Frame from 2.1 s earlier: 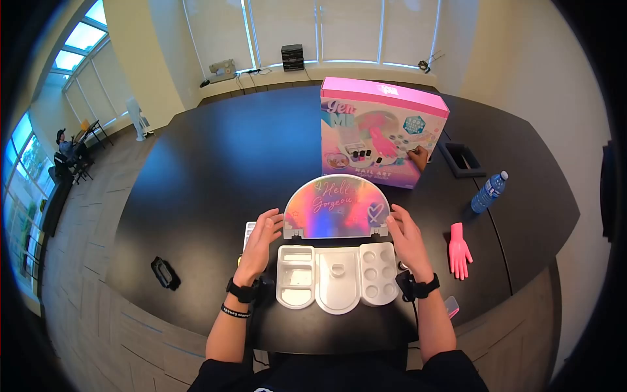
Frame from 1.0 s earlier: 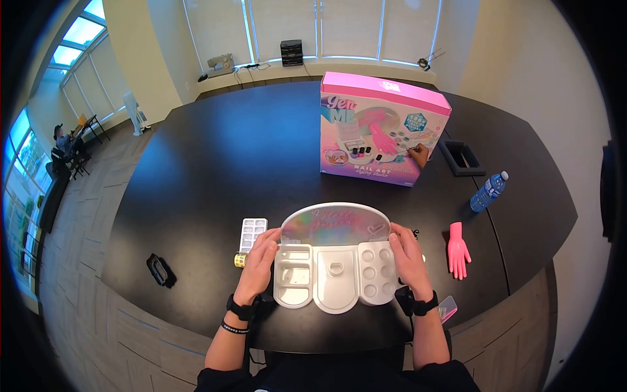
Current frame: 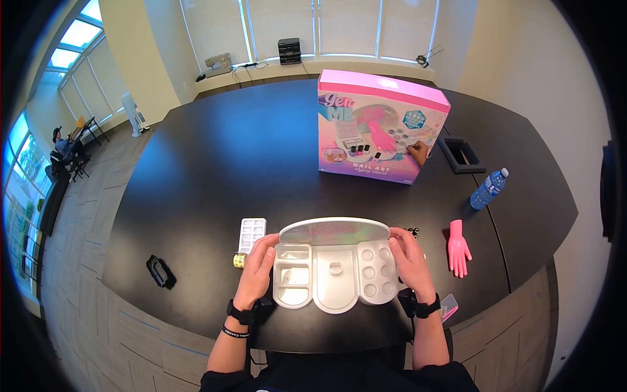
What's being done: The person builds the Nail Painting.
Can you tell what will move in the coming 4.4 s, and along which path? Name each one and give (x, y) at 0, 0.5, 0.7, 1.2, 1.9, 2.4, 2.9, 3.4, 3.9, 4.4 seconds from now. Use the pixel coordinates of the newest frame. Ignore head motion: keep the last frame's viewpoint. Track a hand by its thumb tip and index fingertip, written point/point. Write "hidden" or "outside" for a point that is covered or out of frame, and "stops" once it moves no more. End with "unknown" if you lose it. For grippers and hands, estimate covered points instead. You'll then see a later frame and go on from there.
pink practice hand: (458, 249) (458, 249) (458, 249) (458, 249) (458, 249) (458, 249) (458, 248) (458, 247) (459, 242) (407, 255)
left hand: (272, 246)/(279, 235) (276, 248)/(279, 236) (277, 248)/(279, 236) (278, 249)/(280, 236) (278, 251)/(279, 236) (278, 258)/(273, 239) (276, 266)/(274, 251) (280, 271)/(278, 256) (286, 273)/(285, 258) (314, 283)/(310, 256)
right hand: (389, 239)/(390, 229) (388, 239)/(390, 230) (385, 240)/(389, 232) (380, 246)/(389, 230) (381, 248)/(390, 229) (435, 241)/(444, 225) (452, 254)/(467, 234) (448, 262)/(464, 239) (449, 255)/(467, 230) (394, 274)/(417, 230)

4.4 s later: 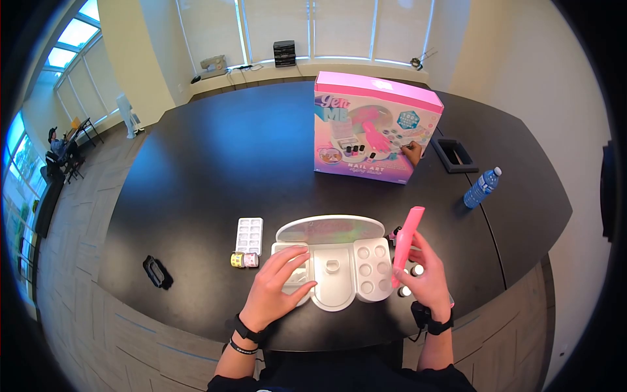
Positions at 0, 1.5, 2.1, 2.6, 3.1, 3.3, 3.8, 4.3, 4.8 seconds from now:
pink practice hand: (405, 244) (335, 265) stops
left hand: (312, 279)/(308, 252) (318, 298)/(323, 260) (319, 300)/(323, 260) (318, 300)/(321, 261) (318, 300)/(321, 261) (317, 300)/(320, 261) (326, 297)/(327, 259) (321, 296)/(327, 260) (306, 286)/(307, 254)
right hand: (391, 269)/(412, 226) (340, 281)/(346, 254) (340, 282)/(345, 256) (338, 282)/(344, 256) (337, 280)/(343, 257) (339, 280)/(343, 258) (337, 282)/(342, 260) (336, 282)/(341, 260) (344, 280)/(349, 257)

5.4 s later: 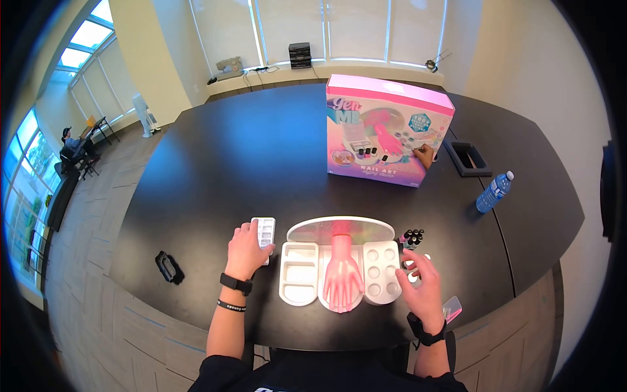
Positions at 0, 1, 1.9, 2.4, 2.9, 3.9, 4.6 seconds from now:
white compartment case of nails: (264, 233) (264, 218) (288, 240) (297, 240) stops
left hand: (270, 245)/(256, 219) (276, 231)/(246, 196) (306, 248)/(270, 220) (311, 249)/(281, 221) (310, 251)/(285, 223) (257, 251)/(247, 222) (247, 251)/(252, 240)

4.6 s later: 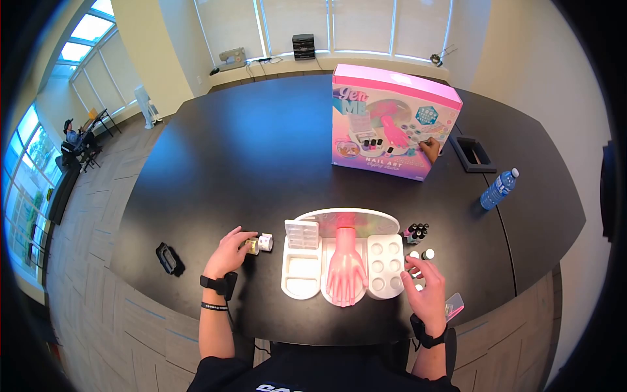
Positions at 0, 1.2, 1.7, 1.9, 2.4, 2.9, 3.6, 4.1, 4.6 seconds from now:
yellow sticker roll: (252, 246) (274, 258) (294, 264) stops
left hand: (249, 243)/(254, 231) (272, 247)/(275, 241) (294, 255)/(294, 251) (294, 257)/(294, 254) (293, 262)/(294, 257) (267, 245)/(267, 240) (264, 239)/(268, 230) (268, 251)/(268, 237) (265, 247)/(265, 238)

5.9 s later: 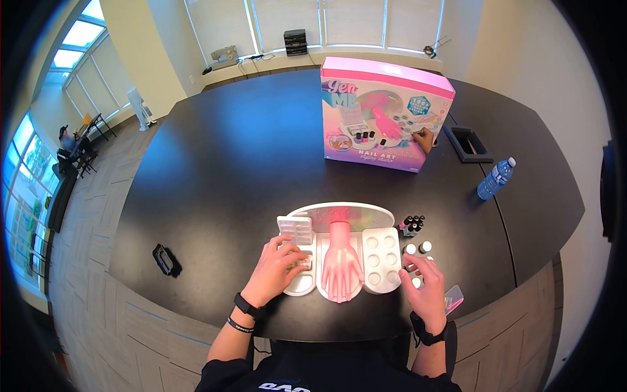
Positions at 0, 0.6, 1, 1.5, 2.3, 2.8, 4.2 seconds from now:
nail polish bottle with black cap: hidden hidden hidden hidden (416, 221) (414, 221) (348, 272)
left hand: (306, 267)/(307, 256) (305, 267)/(305, 257) (302, 265)/(304, 254) (294, 262)/(294, 257) (295, 265)/(292, 263) (293, 267)/(291, 264) (339, 283)/(340, 262)
right hand: (400, 271)/(405, 255) (399, 272)/(405, 256) (402, 270)/(406, 253) (424, 248)/(428, 233) (416, 221)/(419, 211) (407, 222)/(412, 214) (347, 277)/(354, 266)

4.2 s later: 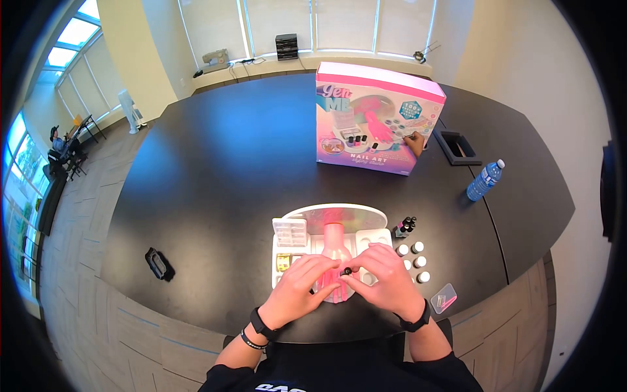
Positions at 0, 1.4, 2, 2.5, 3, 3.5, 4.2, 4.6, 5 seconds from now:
nail polish bottle with black cap: (345, 271) (277, 280) stops
pink nail polish bottle with black cap: hidden hidden hidden (407, 222) (404, 222) (406, 214) (354, 259) (333, 276) (311, 276)
left hand: (336, 282)/(337, 261) (279, 283)/(280, 274) (280, 282)/(279, 273) (280, 285)/(277, 270) (281, 284)/(276, 269) (284, 281)/(274, 260) (321, 280)/(321, 261) (327, 281)/(329, 266) (311, 282)/(310, 269)
right hand: (344, 277)/(350, 265) (380, 253)/(385, 248) (414, 221)/(417, 217) (407, 217)/(411, 215) (406, 215)/(410, 215) (411, 209)/(416, 209) (352, 261)/(360, 253) (329, 279)/(335, 267) (340, 271)/(346, 260)

